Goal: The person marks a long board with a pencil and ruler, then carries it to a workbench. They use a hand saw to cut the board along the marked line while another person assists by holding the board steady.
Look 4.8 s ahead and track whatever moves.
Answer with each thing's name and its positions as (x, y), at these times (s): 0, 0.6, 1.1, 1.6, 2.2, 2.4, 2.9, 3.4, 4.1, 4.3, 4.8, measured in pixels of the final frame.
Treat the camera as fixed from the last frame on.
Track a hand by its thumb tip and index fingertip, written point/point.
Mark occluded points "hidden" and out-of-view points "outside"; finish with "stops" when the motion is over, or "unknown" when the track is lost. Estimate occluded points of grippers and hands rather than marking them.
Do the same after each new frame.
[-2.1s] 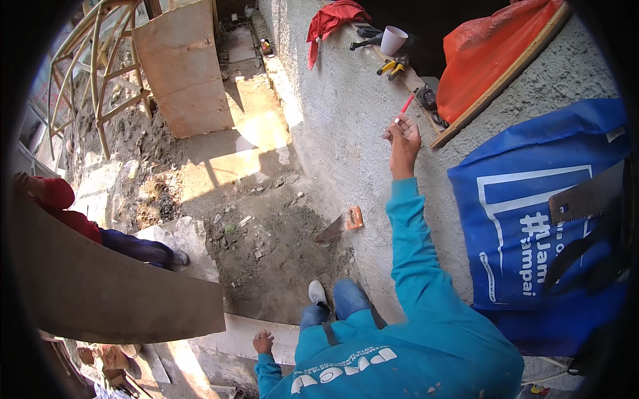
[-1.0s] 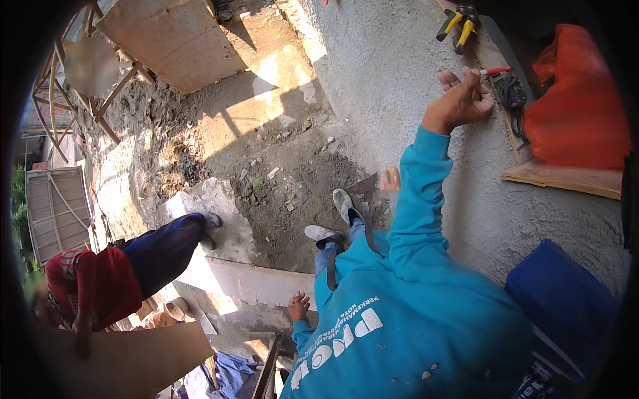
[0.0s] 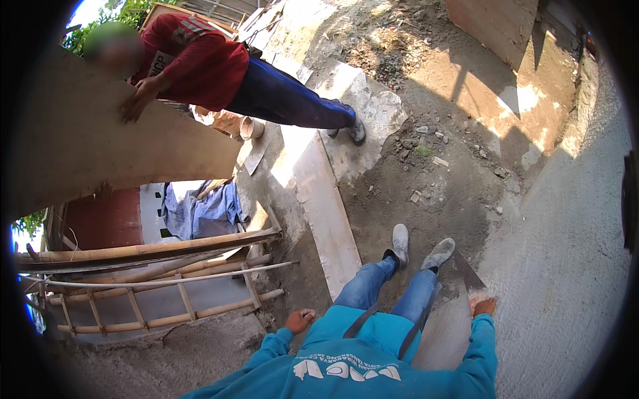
hand saw with orange handle: (472, 280) (465, 277) (475, 242) (457, 148) (419, 89) (383, 56) (332, 24) (277, 19) (266, 24) (269, 23) (263, 25)
left hand: (311, 313)/(312, 312) (336, 286)/(336, 285) (354, 225)/(356, 229) (333, 166)/(340, 169) (322, 137)/(327, 140) (293, 108)/(298, 110) (307, 119)/(310, 123) (235, 70)/(239, 72) (255, 42)/(259, 48) stops
right hand: (477, 307)/(483, 303) (464, 294)/(474, 285) (465, 248)/(479, 241) (449, 150)/(458, 148) (396, 78)/(417, 84) (367, 44)/(384, 45) (317, 20)/(319, 21) (267, 15)/(271, 14) (251, 22)/(256, 21) (254, 21)/(259, 21) (248, 24)/(253, 25)

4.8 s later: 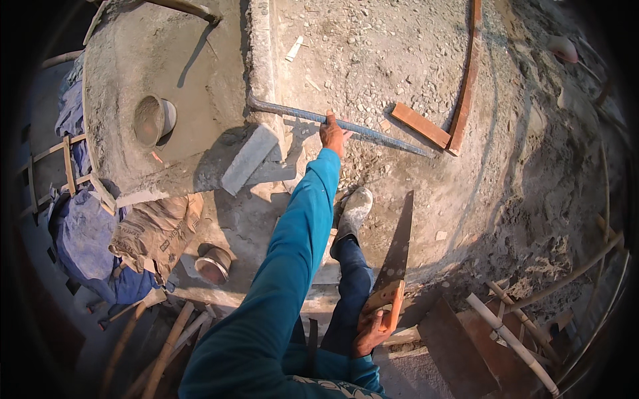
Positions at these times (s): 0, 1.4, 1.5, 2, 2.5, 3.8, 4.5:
hand saw with orange handle: (395, 261) (396, 227) (395, 229) (391, 238) (345, 255) (336, 347) (361, 350)
blue-grey metal crowbar: (341, 124) (264, 253) stops
long pale plywood board: (281, 280) (281, 280) (281, 280) (281, 280) (289, 275) (287, 333) (282, 380)
left hand: (327, 111)/(327, 119) (318, 264)/(321, 262) (328, 268)/(330, 266) (334, 250)/(341, 249) (324, 259)/(331, 250) (324, 318)/(330, 305) (337, 356)/(343, 334)
right hand: (384, 308)/(384, 305) (425, 262)/(431, 241) (422, 264)/(430, 247) (414, 277)/(412, 270) (367, 295)/(372, 282) (388, 388)/(393, 375) (346, 360)/(344, 328)

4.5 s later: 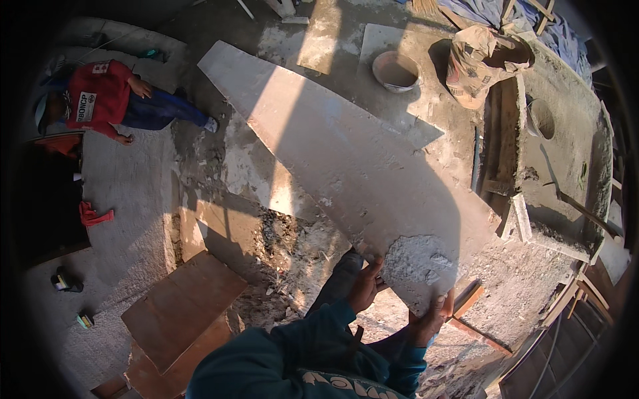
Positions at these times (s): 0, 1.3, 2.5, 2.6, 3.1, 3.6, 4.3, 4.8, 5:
hand saw with orange handle: (437, 302) (547, 369) (567, 362) (570, 361) (573, 346) (564, 359) (555, 361) (586, 307) (577, 284)
long pale plywood board: (344, 165) (467, 226) (547, 294) (543, 289) (549, 282) (561, 286) (542, 251) (538, 234) (531, 231)
left hand: (379, 256)/(388, 255) (404, 230)/(403, 218) (532, 310)/(522, 308) (513, 297)/(507, 291) (535, 294)/(531, 284) (551, 318)/(550, 313) (557, 306)/(551, 302) (549, 299)/(541, 298) (546, 298)/(537, 296)
right hand: (443, 296)/(454, 283) (534, 394)/(535, 369) (575, 356)/(571, 356) (579, 355)/(573, 357) (581, 343)/(580, 335) (572, 356)/(571, 350) (560, 357)/(556, 358) (577, 336)/(580, 330) (576, 318)/(577, 316)

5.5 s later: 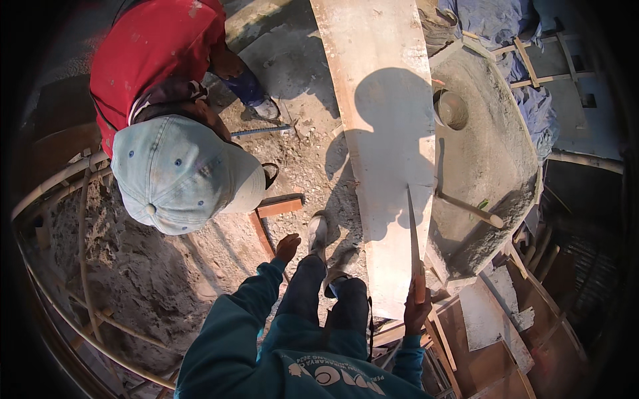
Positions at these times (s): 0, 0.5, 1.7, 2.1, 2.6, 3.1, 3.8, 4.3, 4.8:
hand saw with orange handle: (414, 244) (415, 229) (409, 53) (410, 52) (399, 48) (394, 18) outside outside outside
long pale plywood board: (389, 140) (389, 140) (389, 140) (389, 140) (389, 140) (367, 62) (352, 61) (344, 56) (336, 57)
left hand: (293, 241)/(290, 236) (264, 283)/(266, 283) (211, 191)/(218, 189) (250, 76)/(253, 76) (292, 31)/(288, 32) (307, 3)/outside (321, 3)/(316, 7) outside (314, 0)/(310, 1)
right hand: (409, 286)/(411, 283) (420, 265)/(422, 265) (414, 98)/(425, 94) (418, 93)/(426, 73) (404, 75)/(407, 63) (390, 23)/(398, 19) outside outside outside

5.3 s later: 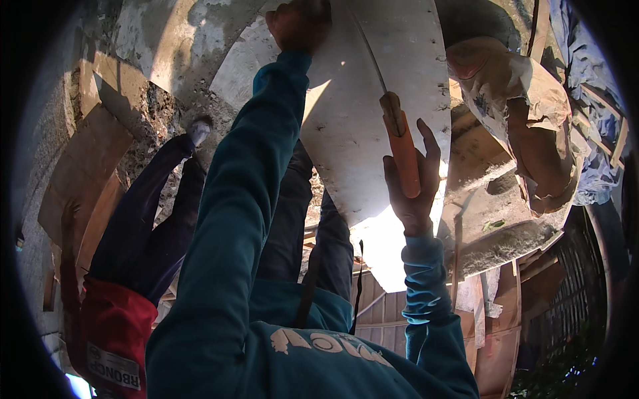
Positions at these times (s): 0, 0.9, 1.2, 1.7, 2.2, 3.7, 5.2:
hand saw with orange handle: (383, 88) (386, 105) (379, 101) (396, 129) (393, 115) (405, 148) (382, 112)
long pale plywood board: (371, 150) (373, 152) (371, 151) (373, 155) (373, 152) (384, 153) (374, 151)
left hand: (319, 3)/(309, 13) outside/(315, 10) outside/(312, 9) outside/(312, 7) outside/(314, 7) outside/(319, 11) (317, 0)/(310, 14)
right hand: (391, 157)/(408, 130) (399, 177)/(409, 144) (395, 172)/(405, 137) (408, 195)/(418, 172) (401, 182)/(417, 153) (416, 217)/(433, 182) (396, 183)/(409, 151)

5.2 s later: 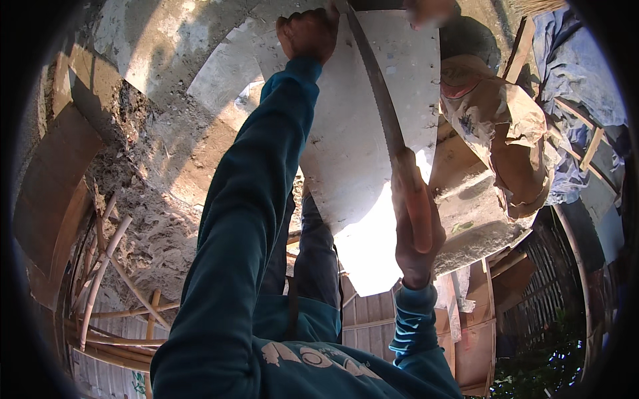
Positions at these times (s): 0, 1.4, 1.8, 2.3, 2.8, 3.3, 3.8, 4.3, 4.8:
hand saw with orange handle: (393, 135) (392, 50) (403, 136) (405, 155) (404, 167) (405, 199) (411, 201) (392, 79) (412, 130)
long pale plywood board: (367, 165) (371, 171) (371, 164) (369, 169) (373, 171) (371, 180) (374, 179) (374, 205) (380, 189)
left hand: (332, 10)/(321, 22) (349, 10)/(335, 20) (338, 11)/(326, 22) (333, 11)/(321, 21) (340, 10)/(329, 21) outside/(315, 8) outside/(323, 11) (337, 72)/(308, 52) (330, 115)/(325, 110)
right hand: (403, 202)/(416, 173) (399, 118)/(410, 90) (406, 187)/(420, 158) (413, 202)/(420, 172) (407, 222)/(420, 193) (410, 252)/(423, 224) (417, 256)/(427, 231) (394, 130)/(408, 101) (415, 194)/(430, 170)

